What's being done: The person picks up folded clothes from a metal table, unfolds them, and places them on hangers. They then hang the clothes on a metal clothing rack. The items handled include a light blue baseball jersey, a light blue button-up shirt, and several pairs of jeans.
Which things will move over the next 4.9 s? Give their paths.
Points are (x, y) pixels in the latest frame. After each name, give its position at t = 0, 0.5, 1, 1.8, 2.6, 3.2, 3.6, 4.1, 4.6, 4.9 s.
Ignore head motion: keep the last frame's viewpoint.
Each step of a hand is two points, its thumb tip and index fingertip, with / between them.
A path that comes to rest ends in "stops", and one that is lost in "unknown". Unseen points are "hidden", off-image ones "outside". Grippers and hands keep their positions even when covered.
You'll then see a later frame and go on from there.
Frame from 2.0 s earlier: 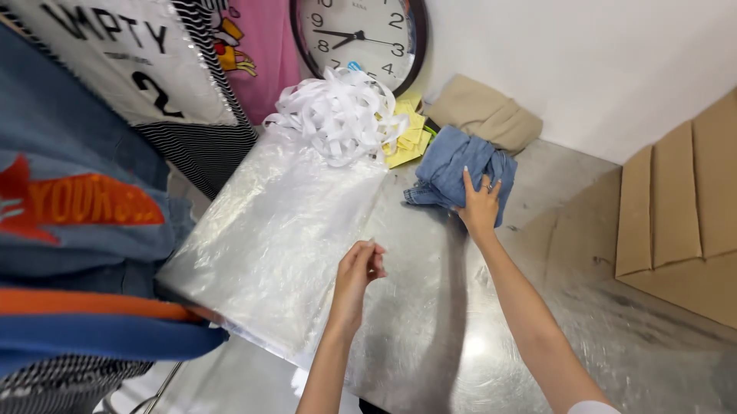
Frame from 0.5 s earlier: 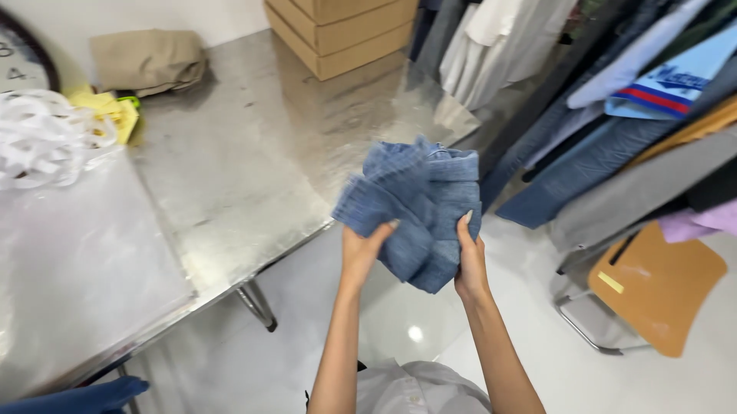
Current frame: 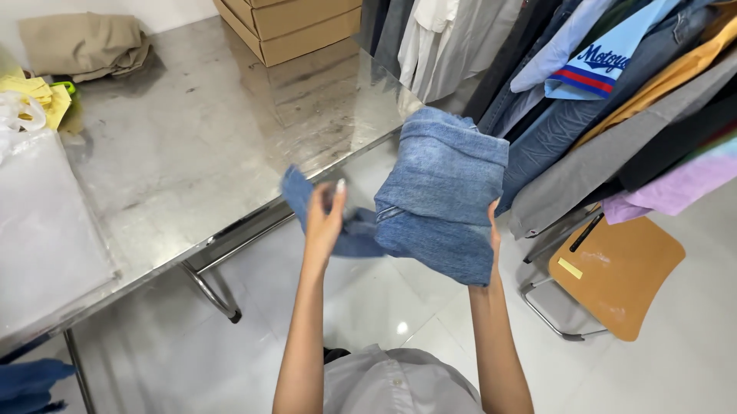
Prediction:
blue denim jeans: (435, 195) (444, 243) (485, 218) (431, 249) (453, 226) (438, 260) (435, 223) (431, 144) (428, 101) (429, 83)
left hand: (343, 181)/(330, 182) (434, 209)/(411, 214) (502, 193)/(512, 188) (415, 193)/(413, 201) (439, 238)/(404, 171) (426, 183)/(415, 183) (466, 207)/(434, 189) (413, 111)/(420, 112) (364, 20)/(371, 29) (368, 6)/(372, 20)
right hand: (481, 194)/(446, 191) (479, 213)/(483, 207) (473, 246)/(473, 229) (506, 226)/(522, 196) (513, 182)/(482, 182) (463, 208)/(464, 190) (467, 180)/(476, 175) (475, 114)/(469, 113) (524, 63)/(523, 56) (529, 35)/(543, 14)

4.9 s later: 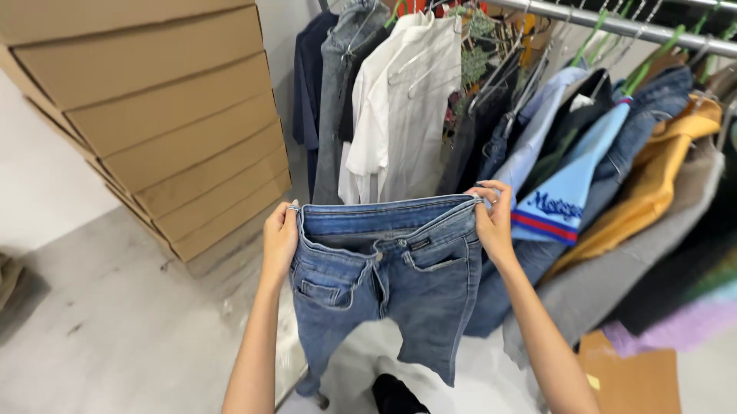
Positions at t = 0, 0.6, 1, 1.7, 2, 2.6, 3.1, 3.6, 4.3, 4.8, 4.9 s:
blue denim jeans: (386, 276) (369, 199) (365, 187) (358, 185) (360, 179) (365, 178) (373, 175) stops
white wire hanger: (424, 52) (424, 52) (424, 52) (424, 52) (424, 52) (424, 52) (424, 52) (424, 52) (424, 52) (453, 61) (453, 62)
white wire hanger: (440, 67) (440, 67) (440, 67) (467, 51) (465, 49) (467, 52) (477, 49) (475, 51) (473, 54) (461, 66) (459, 69)
left hand: (293, 206)/(301, 218) (295, 131)/(304, 141) (296, 127)/(307, 135) (287, 133)/(297, 138) (286, 132)/(298, 137) (295, 129)/(305, 134) (307, 128)/(316, 134) (308, 133)/(317, 137) (308, 135)/(317, 138) (311, 137)/(320, 140) (313, 138)/(322, 142)
right hand: (478, 203)/(486, 183) (426, 90)/(428, 94) (415, 97)/(426, 100) (400, 101)/(418, 97) (403, 96)/(420, 80) (395, 92)/(416, 81) (408, 96)/(440, 82) (416, 94)/(432, 69) (400, 103)/(407, 90) (408, 108)/(414, 107) (413, 110)/(418, 109)

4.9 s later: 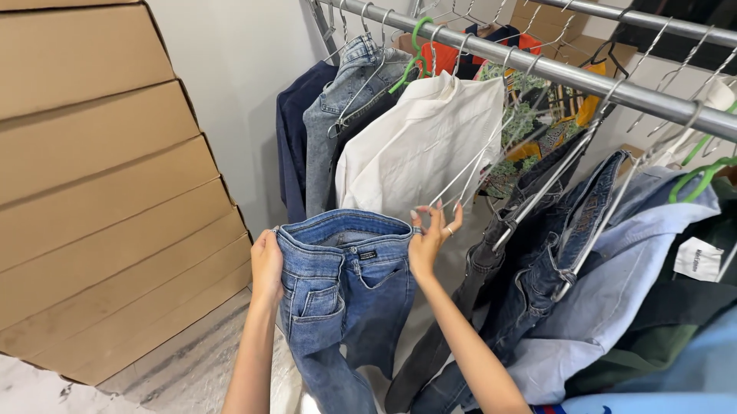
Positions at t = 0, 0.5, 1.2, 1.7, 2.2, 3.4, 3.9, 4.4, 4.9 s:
blue denim jeans: (346, 299) (360, 307) (345, 279) (336, 269) (333, 261) outside outside outside outside
white wire hanger: (472, 163) (491, 159) (453, 135) (470, 135) (439, 109) outside outside outside outside
white wire hanger: (484, 163) (501, 158) (482, 159) stops
left hand: (273, 237)/(284, 244) (290, 244)/(300, 251) (263, 242)/(272, 249) (253, 232)/(263, 239) (243, 225)/(256, 230) outside outside outside outside
right hand: (412, 212)/(420, 211) (442, 225)/(471, 225) (405, 185)/(421, 168) (394, 163)/(408, 162) (393, 154)/(395, 153) outside outside outside outside

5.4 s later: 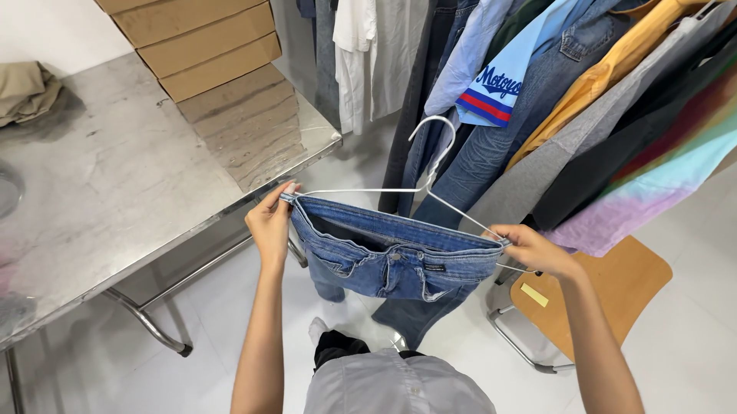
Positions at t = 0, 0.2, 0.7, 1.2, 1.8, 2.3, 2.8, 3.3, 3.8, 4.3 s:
blue denim jeans: (391, 262) (385, 266) (388, 258) (386, 244) (381, 257) (377, 248) (388, 245) (402, 214) (360, 138) (357, 72)
white wire hanger: (415, 205) (410, 205) (419, 189) (418, 175) (416, 179) (387, 179) (395, 187) (404, 116) (377, 40) (385, 2)
left hand: (295, 187)/(295, 181) (281, 191)/(284, 186) (284, 193)/(279, 190) (294, 201)/(286, 197) (311, 257)/(314, 253) (294, 206)/(296, 201) (297, 186)/(300, 179) (370, 143)/(372, 142) (386, 56)/(389, 65) (381, 18)/(389, 26)
right hand: (497, 254)/(480, 253) (491, 244)/(465, 219) (491, 216)/(476, 196) (484, 188)/(474, 173) (468, 168)/(454, 156) (460, 179)/(442, 168) (473, 215)/(460, 210) (417, 146)/(415, 151) (372, 71)/(366, 76) outside

